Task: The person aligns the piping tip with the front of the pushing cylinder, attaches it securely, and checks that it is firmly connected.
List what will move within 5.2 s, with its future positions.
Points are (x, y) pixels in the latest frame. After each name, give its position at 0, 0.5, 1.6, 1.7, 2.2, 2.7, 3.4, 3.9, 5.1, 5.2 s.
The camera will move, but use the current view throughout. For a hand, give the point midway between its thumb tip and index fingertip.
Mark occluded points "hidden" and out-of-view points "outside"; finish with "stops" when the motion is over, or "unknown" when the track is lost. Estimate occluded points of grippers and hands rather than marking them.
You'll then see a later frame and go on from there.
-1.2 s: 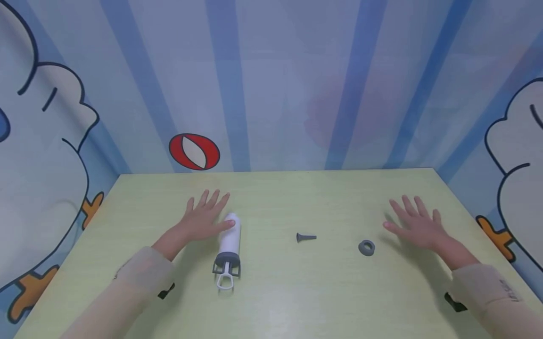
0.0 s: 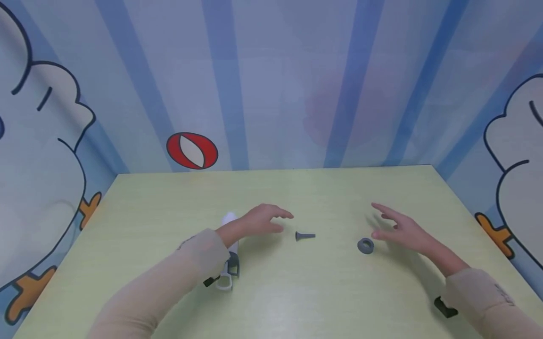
narrow gray piping tip: (305, 235) (305, 235) (301, 241) (301, 243) (310, 250) (309, 251) (305, 252) (301, 245) (302, 232) (303, 232)
gray coupler ring: (366, 246) (366, 246) (366, 246) (366, 246) (366, 246) (366, 246) (366, 246) (365, 245) (326, 232) (324, 232)
left hand: (286, 219) (293, 227) (290, 237) (290, 238) (302, 245) (302, 253) (299, 252) (294, 240) (291, 226) (292, 226)
right hand: (364, 214) (361, 223) (355, 234) (355, 235) (355, 235) (355, 234) (355, 236) (355, 238) (323, 228) (321, 228)

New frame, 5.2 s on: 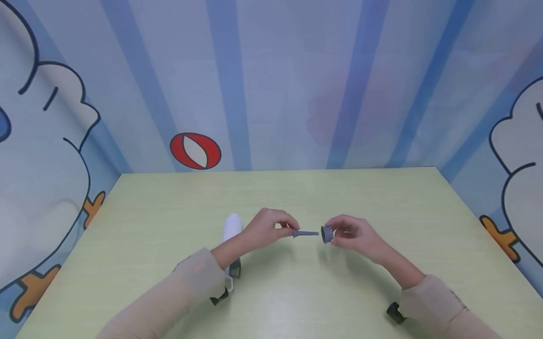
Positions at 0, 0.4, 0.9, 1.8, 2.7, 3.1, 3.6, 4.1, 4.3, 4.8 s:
white piping cylinder with plunger: (230, 245) (230, 245) (230, 245) (230, 245) (230, 245) (230, 245) (230, 246) (230, 244) (234, 240) (245, 241)
narrow gray piping tip: (305, 234) (308, 233) (310, 233) (312, 233) (317, 232) (319, 232) (322, 232) stops
gray coupler ring: (327, 234) (318, 233) (307, 233) (301, 234) (306, 235) (309, 234) (311, 233) stops
left hand: (295, 227) (297, 227) (298, 228) (295, 229) (267, 227) (247, 223) (241, 220) (242, 218) (247, 215) (263, 219)
right hand: (324, 229) (316, 228) (307, 227) (300, 229) (303, 230) (306, 229) (308, 230) stops

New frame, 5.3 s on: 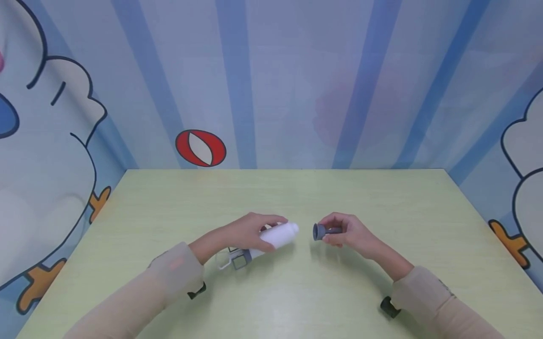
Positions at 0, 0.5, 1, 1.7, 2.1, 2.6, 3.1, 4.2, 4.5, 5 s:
white piping cylinder with plunger: (264, 244) (271, 246) (275, 248) (274, 245) (273, 240) stops
left hand: (281, 230) (290, 236) (293, 238) (293, 236) (291, 231) stops

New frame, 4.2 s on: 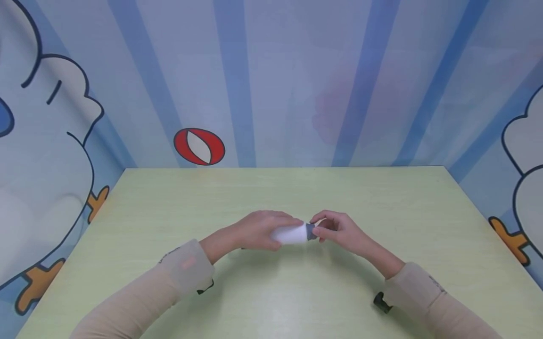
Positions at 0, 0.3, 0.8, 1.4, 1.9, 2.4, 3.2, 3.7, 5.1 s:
white piping cylinder with plunger: (272, 236) (272, 236) (273, 237) (273, 237) (274, 235) (274, 237) (276, 239) (278, 227) (282, 215)
narrow gray piping tip: (325, 231) (325, 229) (325, 231) (326, 231) (326, 230) (327, 232) (327, 234) (327, 224) (324, 213)
gray coupler ring: (311, 231) (310, 230) (311, 232) (311, 232) (312, 230) (312, 233) (315, 234) (314, 224) (315, 214)
left hand: (290, 229) (289, 228) (290, 229) (291, 229) (292, 229) (292, 230) (294, 232) (291, 222) (292, 210)
right hand: (308, 223) (307, 221) (308, 225) (308, 227) (308, 223) (308, 227) (310, 231) (310, 221) (311, 211)

